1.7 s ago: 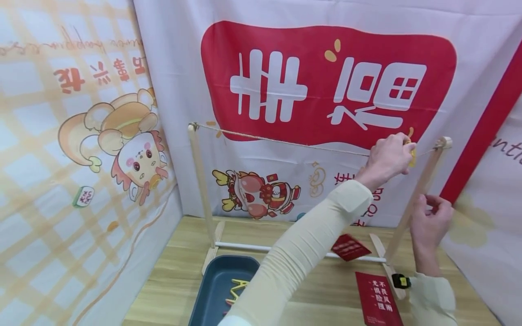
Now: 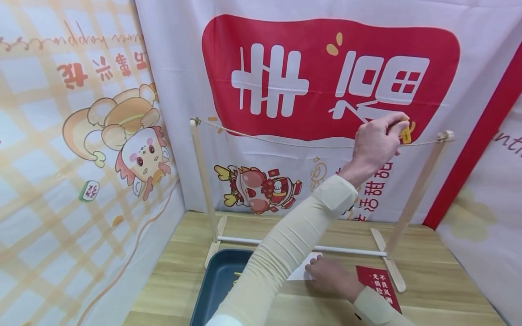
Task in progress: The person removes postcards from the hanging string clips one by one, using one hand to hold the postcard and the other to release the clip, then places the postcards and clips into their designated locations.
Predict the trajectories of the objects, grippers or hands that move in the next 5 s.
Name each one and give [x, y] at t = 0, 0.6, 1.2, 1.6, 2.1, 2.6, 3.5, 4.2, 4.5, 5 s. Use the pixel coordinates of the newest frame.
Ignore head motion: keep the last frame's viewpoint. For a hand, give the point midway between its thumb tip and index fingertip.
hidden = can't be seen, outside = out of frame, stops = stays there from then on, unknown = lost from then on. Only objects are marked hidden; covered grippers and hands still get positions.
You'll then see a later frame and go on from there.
yellow clothespin: [405, 132] [412, 152] [362, 177] [322, 190] [290, 207] [271, 219] [246, 249] [243, 289] [240, 309] outside
red postcard with white back: [304, 267] [302, 266] [304, 265] [305, 268] [305, 270] [306, 272] [312, 263] [341, 254] [350, 254] [360, 266]
left hand: [404, 123] [405, 142] [359, 171] [317, 184] [286, 201] [267, 213] [246, 243] [236, 288] [233, 309] outside
right hand: [305, 274] [307, 276] [305, 275] [304, 263] [303, 263] [306, 262] [311, 257] [337, 264] [348, 267] [353, 278]

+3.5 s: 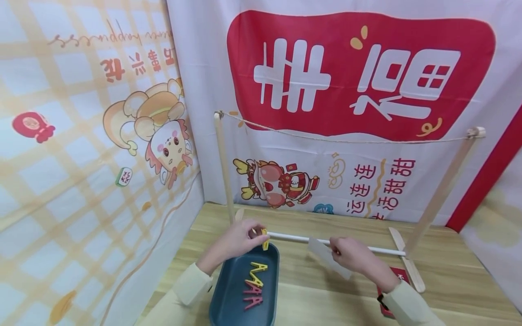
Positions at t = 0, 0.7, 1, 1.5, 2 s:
yellow clothespin: [264, 240] [261, 278] [258, 297] [257, 314] [254, 319]
red postcard with white back: [329, 257] [358, 250] [368, 251] [378, 264] [391, 278]
left hand: [264, 235] [254, 276] [250, 297] [248, 313] [244, 319]
right hand: [328, 252] [354, 260] [365, 263] [370, 275] [368, 284]

